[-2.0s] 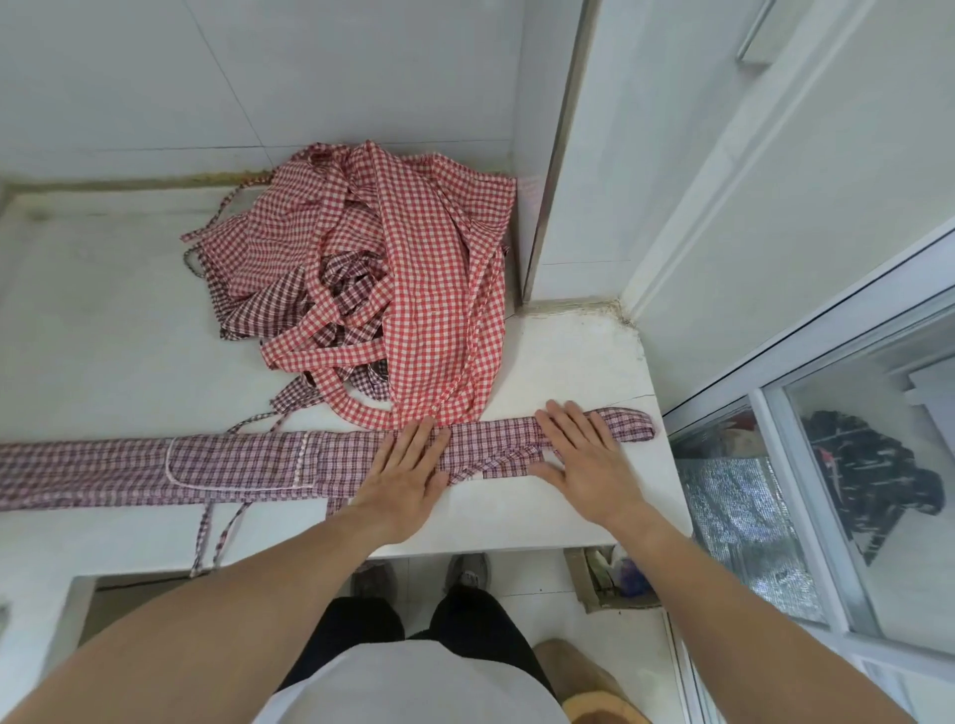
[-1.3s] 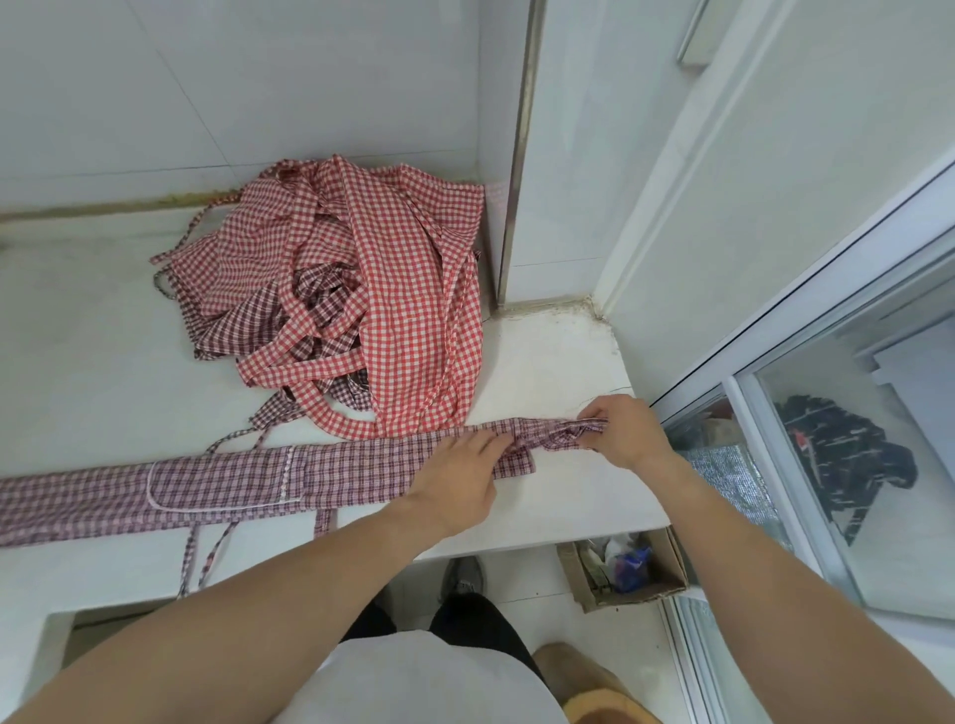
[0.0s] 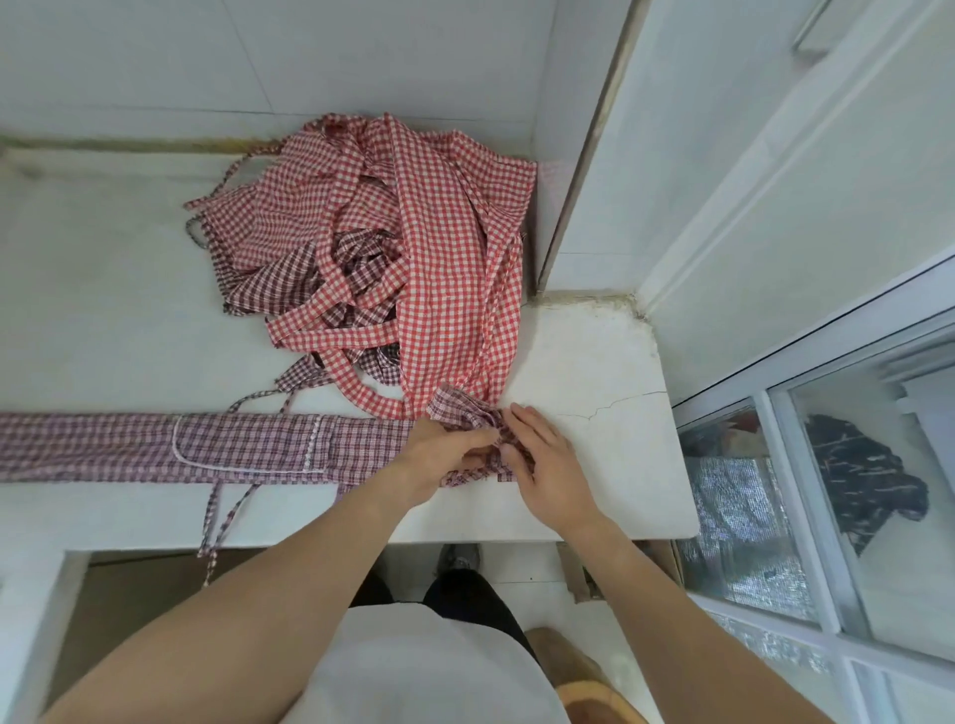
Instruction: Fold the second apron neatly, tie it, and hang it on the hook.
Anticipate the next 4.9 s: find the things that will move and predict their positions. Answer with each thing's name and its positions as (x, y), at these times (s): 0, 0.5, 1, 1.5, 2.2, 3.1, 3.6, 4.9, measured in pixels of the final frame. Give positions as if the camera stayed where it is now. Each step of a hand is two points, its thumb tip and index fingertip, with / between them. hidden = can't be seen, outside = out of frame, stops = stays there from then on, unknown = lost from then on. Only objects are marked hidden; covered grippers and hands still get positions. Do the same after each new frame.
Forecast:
left hand: (497, 435)/(489, 426) (476, 439)/(462, 410) (477, 449)/(476, 430) (487, 468)/(477, 418) (482, 487)/(488, 442) (476, 422)/(474, 447) (476, 458)/(471, 429) (446, 485)/(463, 465)
right hand: (505, 442)/(505, 412) (495, 457)/(502, 417) (500, 449)/(504, 424) (496, 442)/(502, 427) (484, 470)/(488, 418) (501, 447)/(496, 438) (492, 462)/(496, 435) (513, 467)/(553, 433)

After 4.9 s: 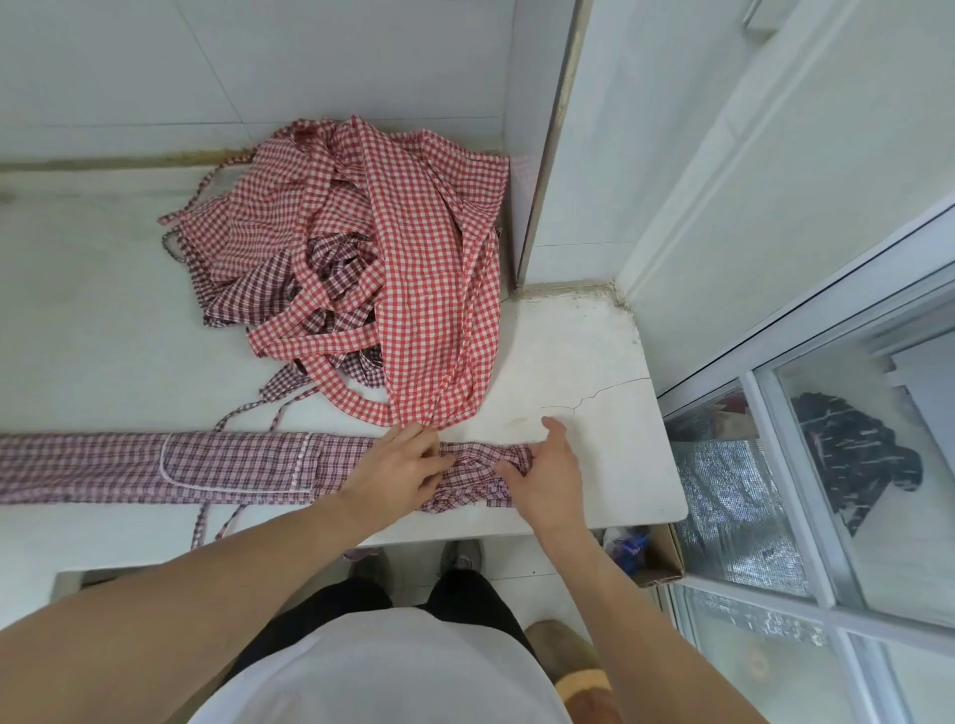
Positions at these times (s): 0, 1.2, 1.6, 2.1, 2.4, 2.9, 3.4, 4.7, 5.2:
purple plaid apron: (257, 467) (127, 465) (120, 467) (132, 464) (131, 468) (224, 454) (246, 395) (301, 393) (287, 417)
left hand: (435, 484)/(451, 463) (349, 393)/(352, 448) (312, 462)/(307, 446) (296, 449)/(292, 421) (300, 459)/(311, 422) (299, 392)/(310, 368) (282, 322)/(298, 282) (320, 310)/(347, 335) (292, 355)/(338, 346)
right hand: (500, 462)/(539, 426) (325, 437)/(344, 430) (340, 472)/(338, 447) (351, 477)/(373, 467) (361, 466)/(367, 448) (345, 355)/(361, 340) (267, 336)/(313, 269) (331, 315)/(333, 282) (403, 338)/(309, 296)

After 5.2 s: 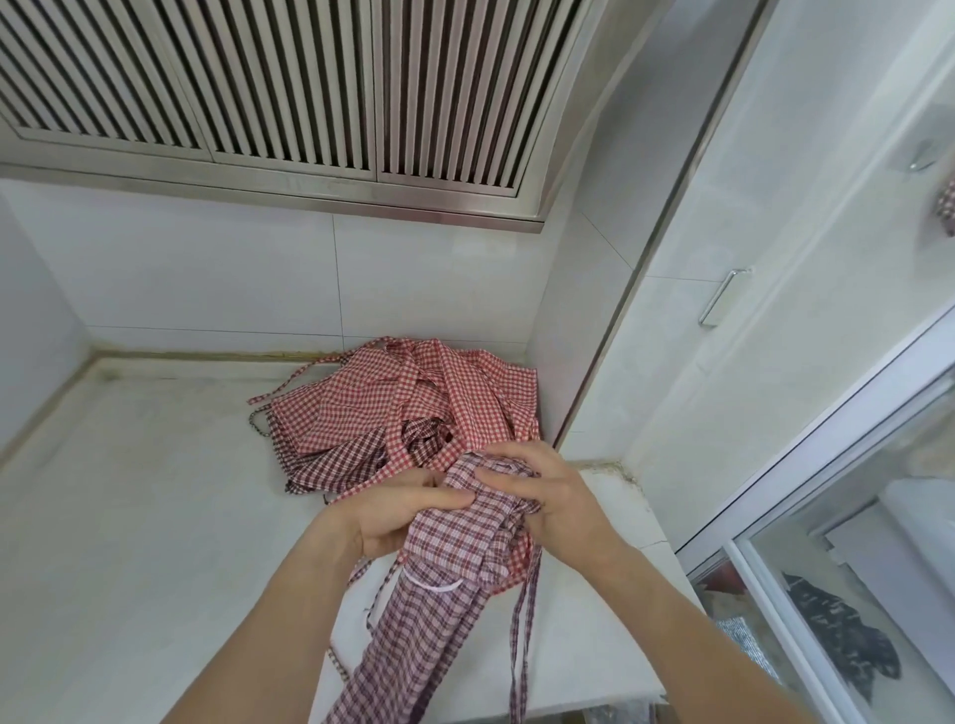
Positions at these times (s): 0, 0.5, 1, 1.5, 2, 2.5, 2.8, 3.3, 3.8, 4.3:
purple plaid apron: (451, 555) (448, 532) (464, 529) (481, 527) (487, 527) (495, 520) (498, 509) (488, 509) (503, 517) (486, 488)
left hand: (478, 500)/(485, 498) (471, 466)/(459, 427) (478, 431)/(465, 412) (490, 462)/(470, 424) (492, 454)/(483, 429) (482, 488)/(486, 435) (506, 477)/(503, 454) (506, 488)/(507, 470) (486, 443)/(523, 462) (485, 481)/(486, 442)
right hand: (529, 493)/(480, 460) (577, 543)/(546, 500) (462, 549)/(492, 451) (470, 509)/(518, 430) (469, 489)/(519, 429) (494, 499)/(502, 449) (505, 468)/(520, 427) (535, 436)/(536, 399) (550, 438)/(526, 411) (632, 488)/(600, 472)

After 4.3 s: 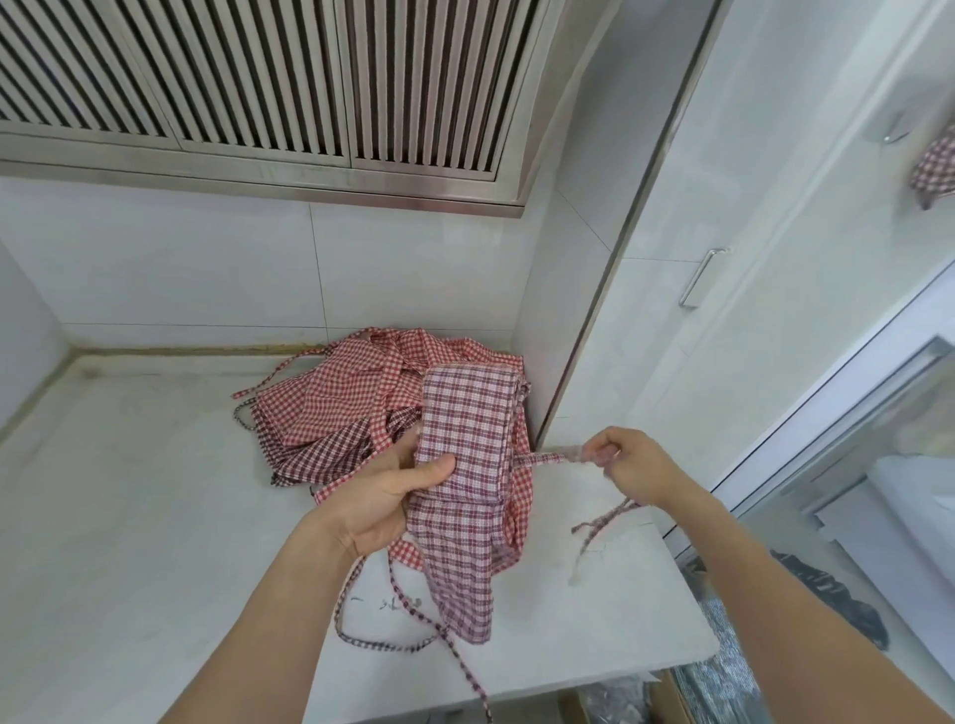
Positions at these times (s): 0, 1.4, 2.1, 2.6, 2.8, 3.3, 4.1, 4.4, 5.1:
purple plaid apron: (466, 475) (498, 478) (468, 473) (482, 463) (483, 465) (469, 453) (491, 440) (485, 447) (392, 543)
left hand: (460, 467)/(464, 428) (447, 479)/(494, 465) (453, 470)/(464, 456) (468, 461)/(462, 439) (468, 461)/(471, 439) (452, 441)/(471, 439) (476, 430)/(511, 439) (471, 437)/(496, 450) (360, 528)/(341, 501)
right hand: (614, 471)/(581, 455) (564, 459)/(519, 435) (540, 464)/(543, 460) (529, 460)/(531, 446) (526, 469)/(532, 454) (542, 457)/(555, 455) (523, 472)/(549, 496) (521, 464)/(501, 468) (383, 540)/(398, 540)

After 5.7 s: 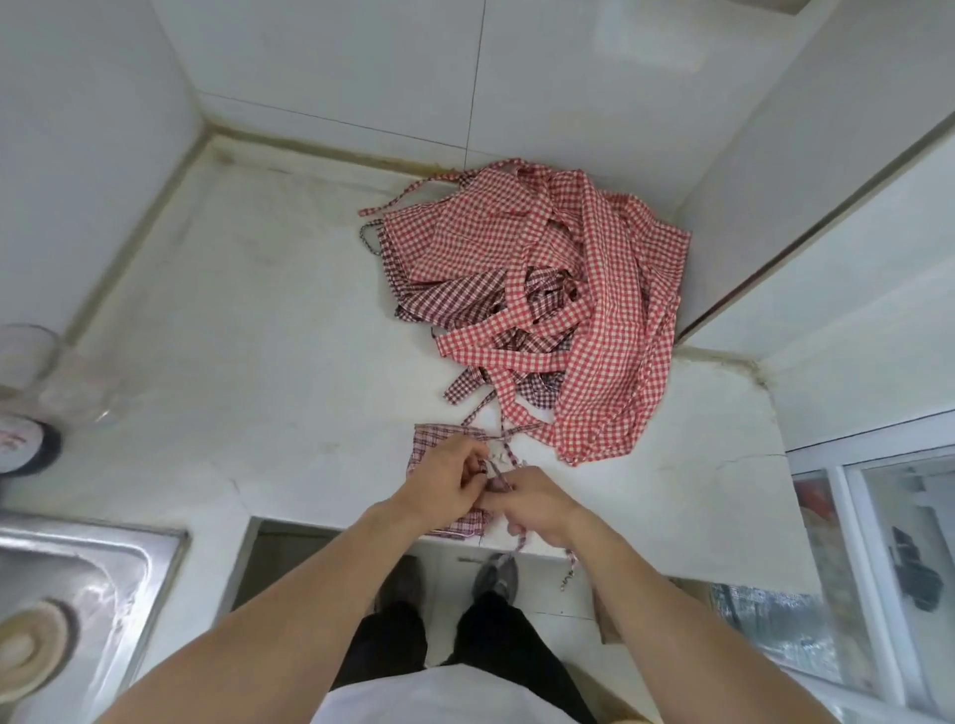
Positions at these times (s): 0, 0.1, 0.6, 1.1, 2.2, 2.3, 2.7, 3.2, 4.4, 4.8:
purple plaid apron: (445, 478) (447, 478) (451, 472) (455, 483) (484, 476) (486, 480) (480, 484) (479, 464) (483, 487) (485, 485)
left hand: (479, 477)/(487, 454) (482, 481)/(488, 456) (485, 467)/(494, 459) (465, 434)/(476, 435) (518, 435)/(527, 425) (522, 436)/(532, 429) (518, 446)/(516, 426) (351, 432)/(345, 426) (484, 448)/(489, 429) (482, 474)/(475, 487)
right hand: (483, 499)/(495, 509) (519, 476)/(530, 495) (590, 406)/(587, 412) (495, 439)/(499, 459) (510, 436)/(502, 452) (520, 426)/(509, 442) (523, 428)/(513, 454) (524, 425)/(513, 444) (495, 414)/(503, 450) (508, 449)/(509, 413)

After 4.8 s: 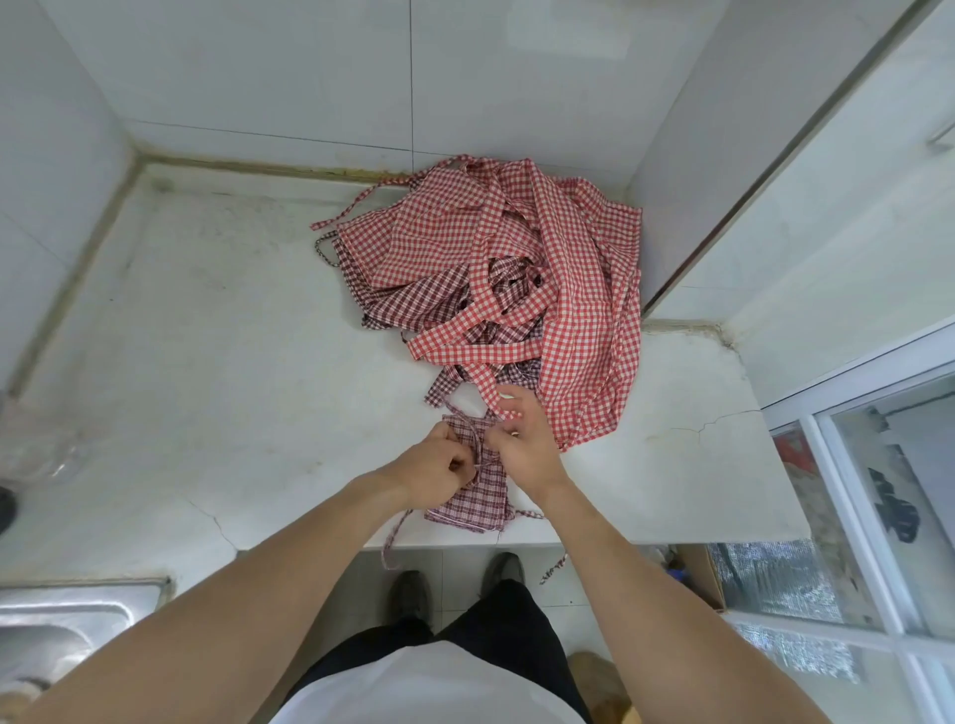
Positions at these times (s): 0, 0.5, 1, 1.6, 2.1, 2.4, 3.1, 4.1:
purple plaid apron: (476, 481) (472, 475) (477, 478) (487, 478) (494, 475) (490, 480) (509, 479) (503, 485)
left hand: (471, 470)/(467, 484) (466, 465)/(464, 482) (480, 470)/(475, 486) (488, 484)/(467, 456) (486, 463)/(476, 432) (483, 470)/(443, 468) (468, 445)/(458, 471) (497, 426)/(484, 453)
right hand: (494, 441)/(490, 405) (462, 486)/(475, 475) (482, 491)/(495, 512) (543, 452)/(554, 478) (522, 466)/(530, 464) (528, 471)/(542, 487) (556, 452)/(558, 479) (542, 438)/(547, 458)

